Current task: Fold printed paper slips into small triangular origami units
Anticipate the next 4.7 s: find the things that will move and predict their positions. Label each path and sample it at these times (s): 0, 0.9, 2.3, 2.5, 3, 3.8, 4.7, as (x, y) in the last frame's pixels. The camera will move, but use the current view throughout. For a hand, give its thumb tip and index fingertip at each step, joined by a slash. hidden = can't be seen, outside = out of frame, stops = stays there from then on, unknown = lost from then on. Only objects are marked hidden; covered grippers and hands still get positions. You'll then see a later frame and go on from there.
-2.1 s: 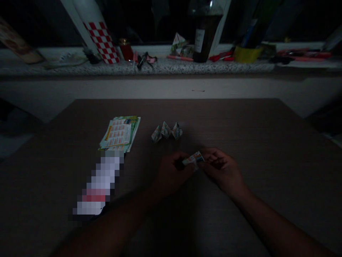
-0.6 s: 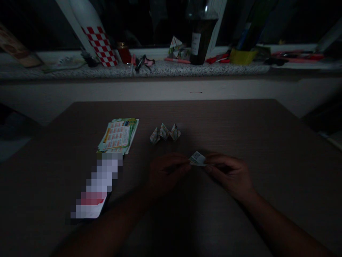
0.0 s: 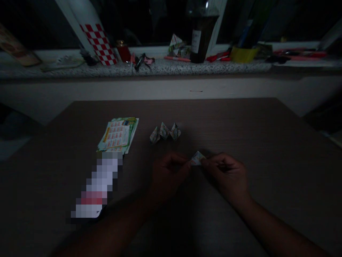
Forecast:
folded printed paper slip: (198, 158) (195, 164) (200, 173) (200, 170) (196, 165) (194, 162) (199, 175)
left hand: (191, 164)/(186, 166) (193, 162)/(194, 163) (197, 170)/(193, 173) (195, 168)/(192, 173) (190, 163)/(189, 169) (189, 162)/(187, 166) (194, 171)/(190, 173)
right hand: (203, 161)/(207, 167) (199, 167)/(205, 167) (207, 162)/(208, 181) (204, 169)/(207, 186) (198, 173)/(197, 186) (197, 175)/(205, 190) (197, 178)/(195, 172)

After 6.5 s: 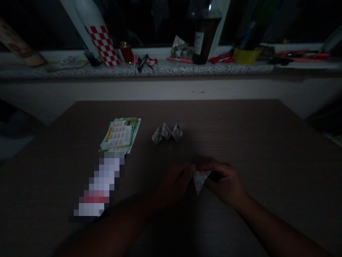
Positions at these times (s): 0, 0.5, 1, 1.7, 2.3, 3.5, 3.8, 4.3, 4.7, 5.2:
folded printed paper slip: (200, 179) (198, 180) (200, 181) (197, 177) (197, 175) (201, 170) (199, 168) (203, 176) stops
left hand: (195, 167)/(189, 181) (194, 165)/(188, 181) (198, 171)/(202, 193) (193, 164)/(192, 187) (195, 164)/(202, 188) (202, 181)/(202, 169) (201, 177)/(199, 171) (204, 182)/(202, 181) (203, 178)/(200, 184) (203, 176)/(198, 187)
right hand: (202, 177)/(197, 173) (201, 177)/(194, 173) (194, 182)/(201, 181) (194, 189)/(198, 187) (200, 179)/(200, 190) (202, 176)/(204, 173) (205, 173)/(204, 162) (206, 171)/(205, 173) (205, 168)/(206, 174) (203, 170)/(204, 175)

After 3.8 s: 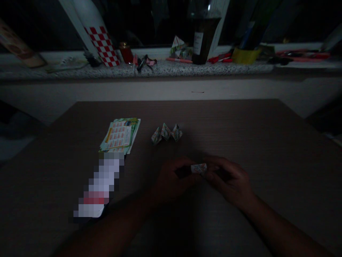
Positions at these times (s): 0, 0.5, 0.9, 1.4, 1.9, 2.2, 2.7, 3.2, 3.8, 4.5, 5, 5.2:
folded printed paper slip: (199, 168) (203, 176) (203, 176) (203, 178) (201, 176) (202, 180) (203, 179) (201, 177) (202, 186) (200, 173) (201, 171) (202, 169)
left hand: (201, 177)/(199, 171) (204, 182)/(202, 182) (202, 179)/(200, 184) (203, 176)/(198, 187) (202, 173)/(198, 184) (204, 177)/(199, 189) (205, 175)/(203, 185) (201, 171)/(199, 181) (201, 178)/(196, 188) (197, 167)/(195, 179) (197, 166)/(196, 180) (200, 170)/(197, 183)
right hand: (205, 173)/(204, 162) (205, 171)/(205, 173) (205, 168)/(206, 174) (203, 170)/(204, 176) (202, 170)/(201, 170) (203, 174)/(210, 187) (205, 171)/(211, 187) (203, 174)/(208, 191) (202, 175)/(211, 188) (203, 173)/(207, 189) (204, 172)/(204, 189) (203, 175)/(206, 193)

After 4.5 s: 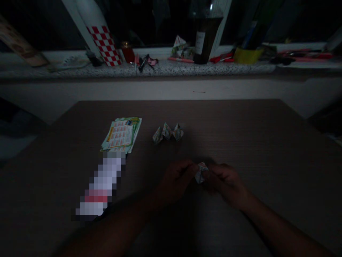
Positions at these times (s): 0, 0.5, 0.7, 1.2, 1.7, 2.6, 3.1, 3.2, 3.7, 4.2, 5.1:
folded printed paper slip: (201, 173) (202, 171) (204, 169) (206, 168) (202, 177) (199, 176) (205, 169) (205, 169) (201, 177) (201, 180) (214, 172)
left hand: (199, 166)/(196, 179) (198, 166)/(197, 180) (202, 170)/(199, 182) (204, 176)/(198, 182) (200, 168)/(199, 173) (200, 167)/(199, 173) (202, 180)/(206, 170) (202, 177)/(205, 172) (200, 173)/(199, 177) (198, 171)/(198, 175) (206, 188)/(204, 188)
right hand: (204, 173)/(208, 188) (206, 172)/(205, 189) (204, 175)/(207, 193) (206, 174)/(208, 191) (201, 182)/(214, 196) (202, 173)/(206, 184) (208, 162)/(210, 177) (207, 161)/(210, 178) (203, 171)/(203, 175) (207, 172)/(207, 175) (224, 152)/(223, 160)

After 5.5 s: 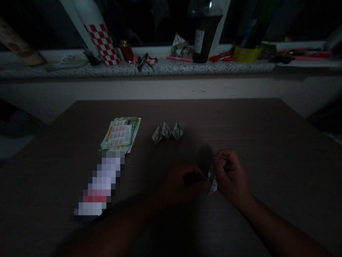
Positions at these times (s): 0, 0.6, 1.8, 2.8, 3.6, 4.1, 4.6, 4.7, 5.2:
folded printed paper slip: (212, 180) (209, 184) (203, 178) (194, 177) (199, 173) (200, 175) (200, 171) (202, 170) (199, 166)
left hand: (209, 186)/(206, 185) (208, 183)/(206, 184) (203, 175)/(199, 180) (199, 168)/(198, 176) (200, 173)/(201, 177) (201, 175)/(198, 179) (200, 173)/(197, 176) (200, 170)/(198, 174) (197, 166)/(195, 164)
right hand: (214, 159)/(216, 162) (210, 165)/(212, 166) (206, 172)/(215, 188) (203, 174)/(200, 169) (203, 175)/(203, 180) (201, 177)/(200, 179) (202, 175)/(204, 177) (202, 174)/(205, 176) (203, 167)/(201, 169)

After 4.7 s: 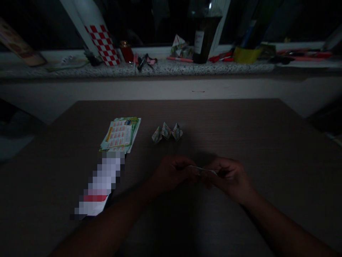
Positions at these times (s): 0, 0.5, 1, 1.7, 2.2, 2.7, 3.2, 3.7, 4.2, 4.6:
folded printed paper slip: (201, 170) (199, 166) (197, 166) (198, 168) (195, 166) (197, 161) (198, 161) (200, 167) (201, 171) (203, 176)
left hand: (199, 171)/(198, 174) (196, 166)/(195, 164) (198, 168)/(197, 170) (196, 171)/(197, 167) (196, 168)/(195, 165) (191, 158)/(190, 159) (192, 159)/(191, 158) (197, 170)/(195, 170) (198, 172)/(195, 176) (198, 173)/(196, 182)
right hand: (202, 174)/(205, 176) (203, 167)/(201, 169) (202, 168)/(200, 170) (198, 172)/(199, 172) (203, 166)/(198, 170) (206, 162)/(199, 163) (206, 160)/(200, 163) (200, 171)/(199, 174) (199, 175)/(201, 180) (199, 177)/(203, 187)

